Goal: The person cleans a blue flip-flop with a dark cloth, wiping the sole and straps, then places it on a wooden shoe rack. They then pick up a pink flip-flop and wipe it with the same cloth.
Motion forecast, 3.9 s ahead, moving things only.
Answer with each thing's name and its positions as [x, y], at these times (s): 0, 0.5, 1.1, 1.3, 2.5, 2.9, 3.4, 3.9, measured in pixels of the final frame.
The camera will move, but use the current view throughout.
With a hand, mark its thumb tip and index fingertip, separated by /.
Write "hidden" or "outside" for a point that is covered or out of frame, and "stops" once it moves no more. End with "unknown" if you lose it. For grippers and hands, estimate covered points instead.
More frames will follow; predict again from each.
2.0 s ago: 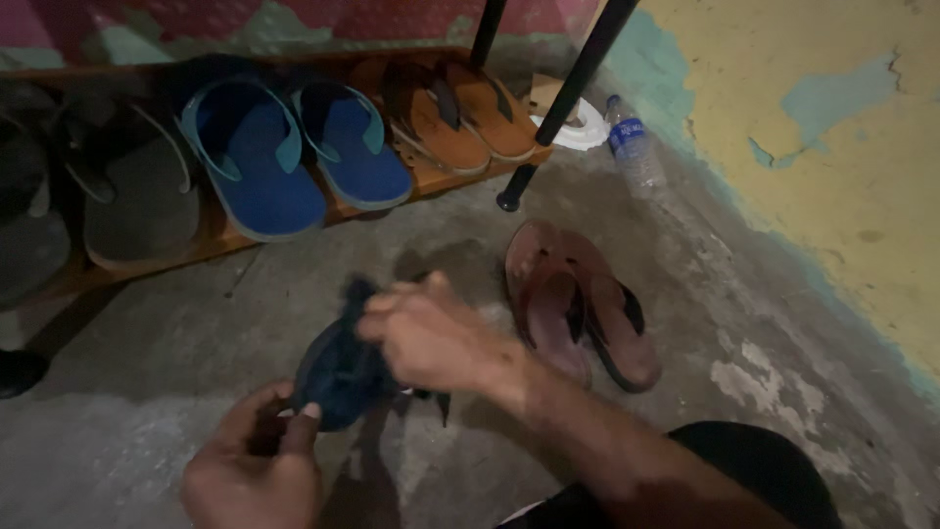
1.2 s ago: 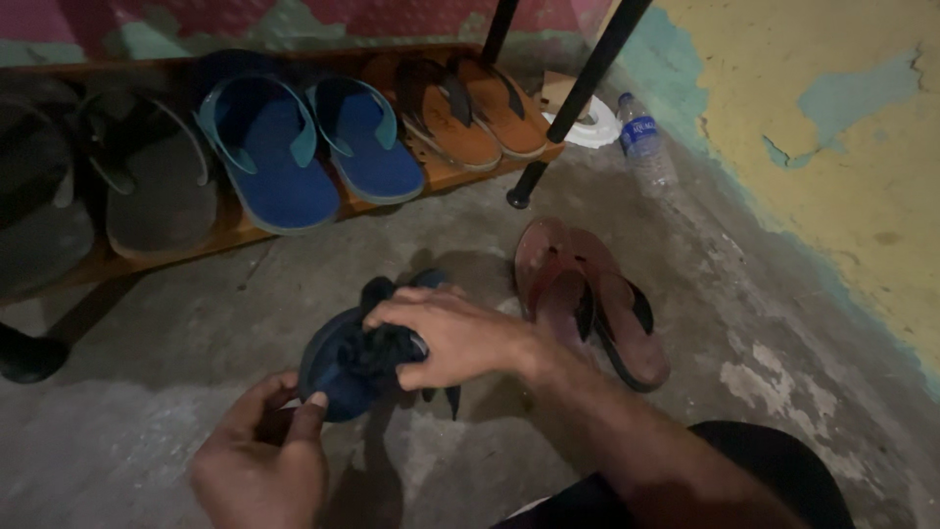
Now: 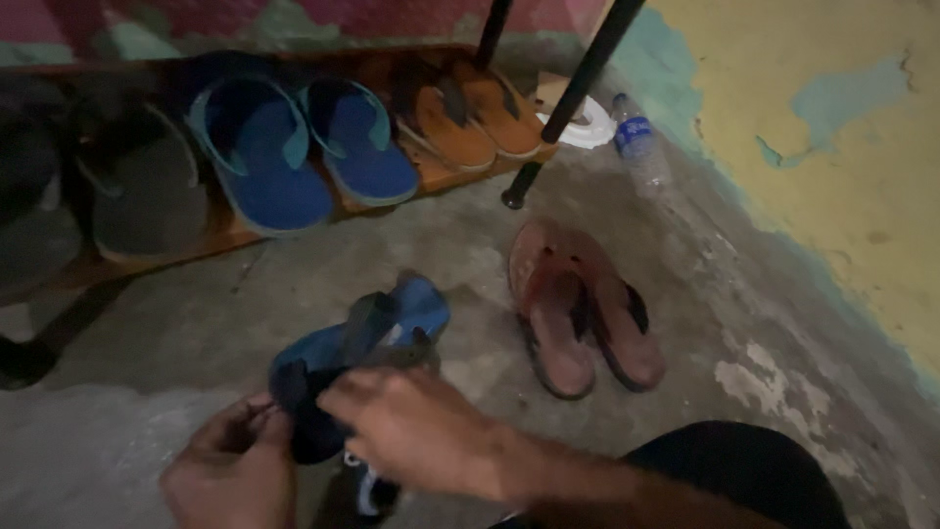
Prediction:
blue flip-flop with dark straps: [357, 344] [351, 372] [351, 371] [352, 371] [347, 369] [344, 367] [346, 363] [333, 369]
dark cloth: [326, 423] [385, 282] [392, 327] [404, 318] [367, 357] [373, 341] [366, 339] [390, 324]
left hand: [281, 417]/[266, 404] [277, 420]/[259, 417] [286, 424]/[265, 415] [286, 425]/[265, 416] [292, 410]/[274, 402] [293, 412]/[279, 404] [285, 416]/[269, 411] [267, 399]/[261, 392]
right hand: [352, 447]/[323, 404] [429, 299]/[410, 272] [405, 335]/[406, 324] [430, 320]/[423, 293] [391, 340]/[379, 333] [412, 334]/[385, 323] [427, 346]/[369, 341] [441, 329]/[404, 327]

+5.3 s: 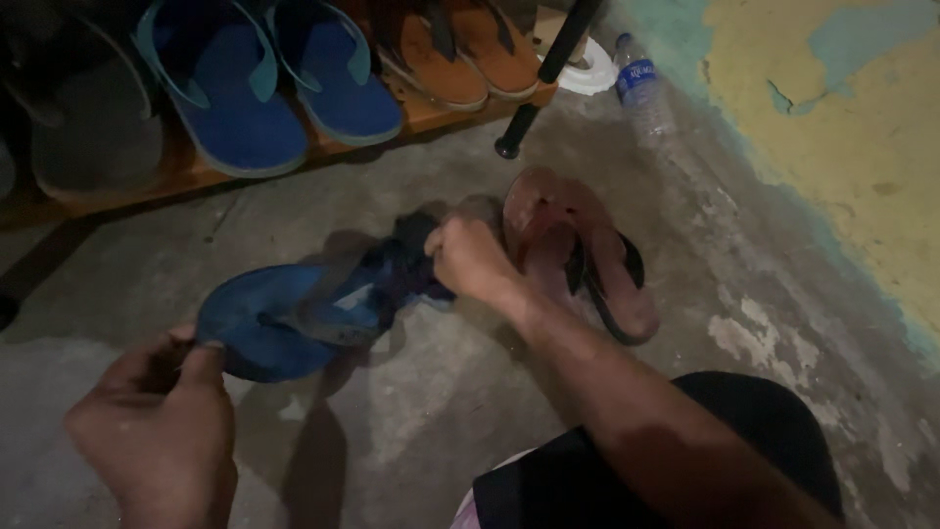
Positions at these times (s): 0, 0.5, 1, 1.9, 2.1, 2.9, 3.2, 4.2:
blue flip-flop with dark straps: [305, 312] [320, 296] [332, 301] [282, 301] [293, 299] [332, 292] [323, 311] [328, 303]
dark cloth: [407, 264] [298, 297] [352, 301] [334, 171] [208, 298] [305, 324] [363, 271] [311, 378]
left hand: [202, 350]/[185, 340] [261, 336]/[225, 308] [286, 337]/[264, 305] [192, 342]/[163, 336] [231, 347]/[206, 317] [282, 378]/[246, 361] [263, 363]/[235, 345] [247, 374]/[232, 352]
right hand: [448, 250]/[427, 248] [339, 338]/[318, 315] [397, 288]/[362, 286] [355, 215]/[359, 193] [279, 321]/[269, 251] [319, 334]/[306, 310] [382, 306]/[374, 268] [354, 405]/[317, 365]

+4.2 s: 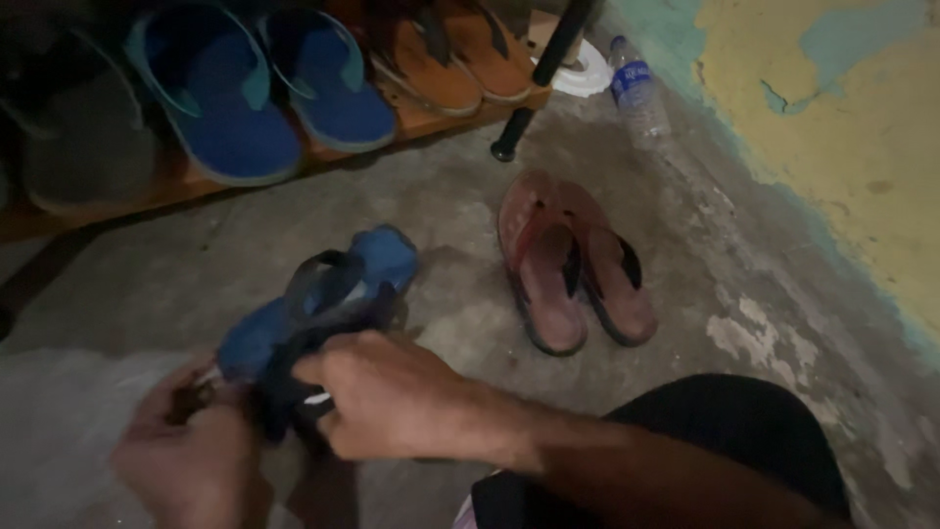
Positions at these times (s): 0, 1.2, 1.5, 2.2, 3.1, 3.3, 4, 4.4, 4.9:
blue flip-flop with dark straps: [316, 309] [297, 337] [316, 321] [317, 313] [306, 332] [309, 329] [308, 338] [311, 326] [288, 348]
dark cloth: [298, 385] [336, 279] [298, 375] [288, 318] [331, 285] [384, 217] [370, 235] [329, 277] [272, 273]
left hand: [235, 383]/[219, 360] [268, 402]/[248, 383] [279, 401]/[262, 374] [280, 393]/[267, 369] [281, 393]/[264, 379] [277, 391]/[259, 383] [281, 394]/[249, 381] [286, 386]/[272, 361] [277, 380]/[240, 359]
right hand: [342, 411]/[304, 371] [361, 321]/[333, 297] [328, 355]/[286, 346] [333, 359]/[294, 359] [374, 307]/[343, 297] [414, 271]/[383, 247] [403, 287]/[368, 273] [338, 334]/[282, 319] [329, 263]/[275, 231]

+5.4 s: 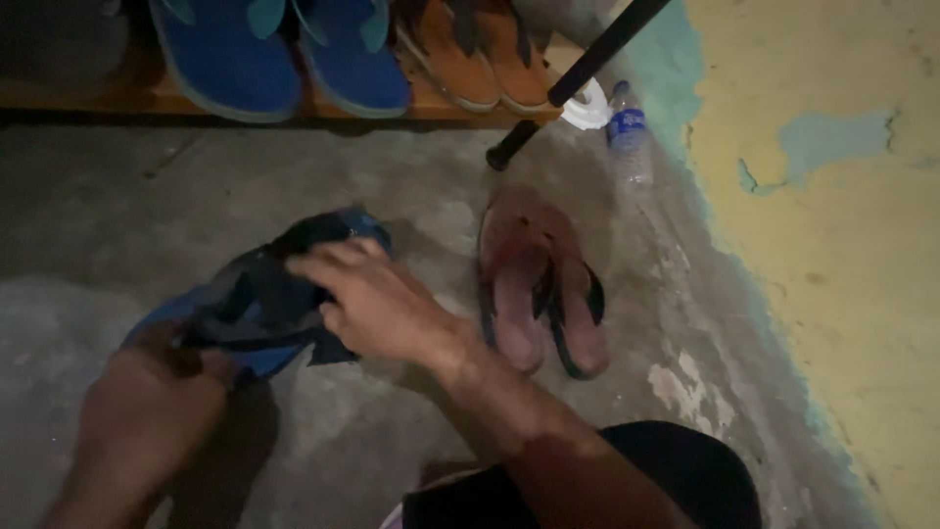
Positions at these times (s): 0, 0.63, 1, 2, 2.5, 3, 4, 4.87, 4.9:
blue flip-flop with dark straps: [253, 306] [256, 311] [252, 316] [262, 315] [267, 312] [275, 309] [256, 321] [178, 320] [179, 318]
dark cloth: [297, 291] [312, 287] [326, 285] [333, 255] [301, 276] [292, 289] [331, 261] [333, 313] [332, 313]
left hand: [214, 371]/[181, 361] [222, 363]/[182, 336] [232, 368]/[193, 340] [225, 374]/[187, 338] [229, 389]/[200, 358] [239, 388]/[217, 359] [224, 393]/[200, 346] [137, 292]/[181, 302] [127, 291]/[172, 306]
right hand: [334, 311]/[293, 268] [342, 272]/[360, 202] [354, 282]/[349, 230] [366, 276]/[370, 250] [329, 303]/[297, 291] [297, 334]/[252, 318] [356, 275]/[339, 259] [337, 324]/[336, 302] [341, 313]/[342, 292]

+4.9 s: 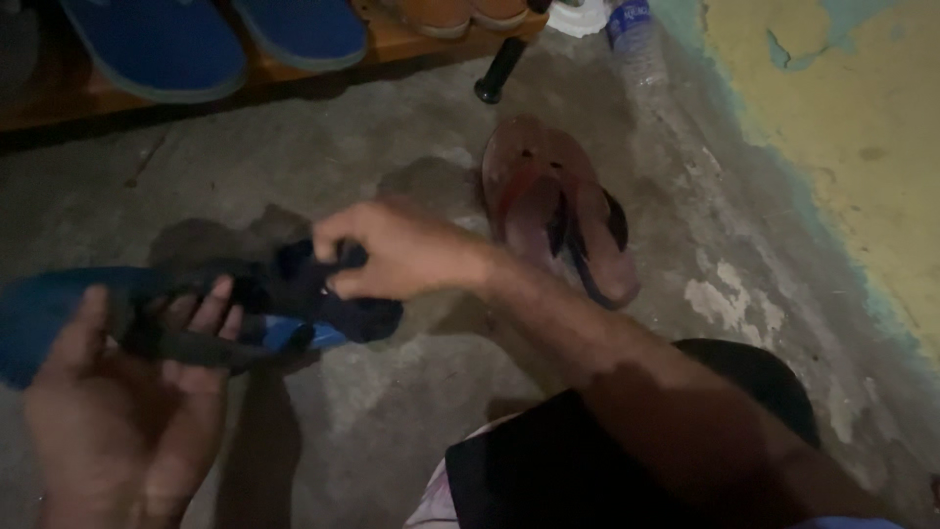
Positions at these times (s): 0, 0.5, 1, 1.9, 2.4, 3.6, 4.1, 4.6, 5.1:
blue flip-flop with dark straps: [162, 316] [120, 289] [99, 297] [123, 268] [158, 274] [228, 270] [209, 268] [214, 275] [184, 228]
dark cloth: [323, 288] [183, 293] [285, 286] [304, 229] [195, 320] [298, 315] [247, 267] [220, 214] [364, 233]
left hand: [94, 296]/[156, 304] [105, 298]/[182, 248] [81, 264]/[177, 256] [208, 315]/[151, 373] [191, 336]/[160, 340] [238, 322]/[175, 267] [246, 327]/[171, 291] [247, 330]/[171, 284] [199, 329]/[148, 245]
right hand: [333, 287]/[330, 265] [244, 313]/[177, 261] [304, 266]/[281, 245] [319, 192]/[300, 153] [224, 306]/[165, 259] [325, 327]/[321, 312] [268, 223]/[235, 173] [258, 184]/[224, 142] [392, 176]/[368, 156]

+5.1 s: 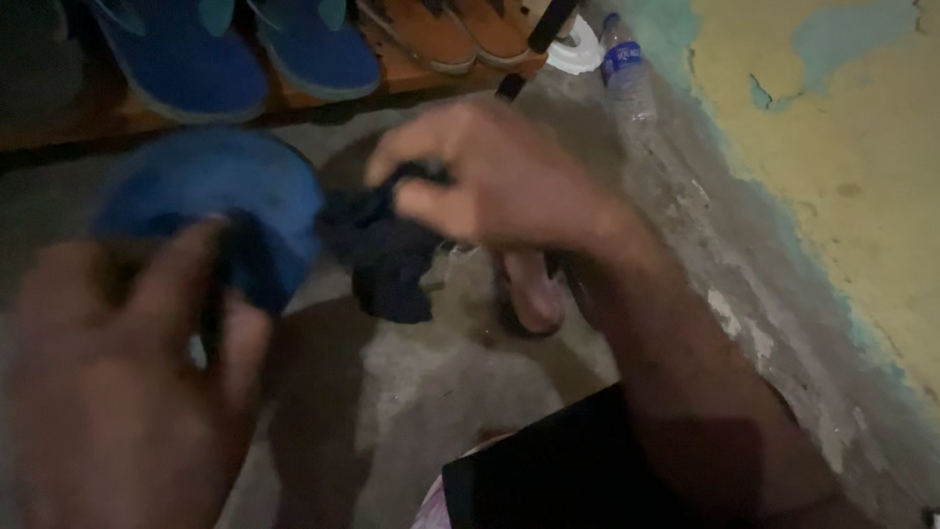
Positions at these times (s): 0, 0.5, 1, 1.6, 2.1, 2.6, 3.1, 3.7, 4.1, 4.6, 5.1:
blue flip-flop with dark straps: [213, 242] [182, 353] [177, 368] [174, 346] [189, 320] [155, 301] [171, 294] [132, 286] [125, 271] [115, 265] [153, 274]
dark cloth: [382, 247] [351, 258] [272, 357] [244, 448] [279, 347] [263, 346] [249, 329] [266, 328] [302, 309] [259, 313] [162, 231]
left hand: [224, 337]/[180, 258] [258, 399]/[239, 347] [193, 377]/[38, 356] [173, 370]/[149, 383] [171, 344]/[177, 362] [186, 345]/[118, 356] [239, 353]/[162, 361] [192, 338]/[108, 339] [96, 345]/[0, 349] [157, 334]/[24, 320] [236, 340]/[96, 314]
right hand: [410, 195]/[386, 177] [370, 221]/[352, 202] [290, 315]/[292, 311] [273, 453]/[235, 434] [311, 318]/[277, 276] [324, 337]/[283, 312] [276, 322]/[235, 283] [274, 306]/[218, 279] [363, 317]/[314, 302] [336, 313]/[290, 295] [264, 283]/[202, 252]

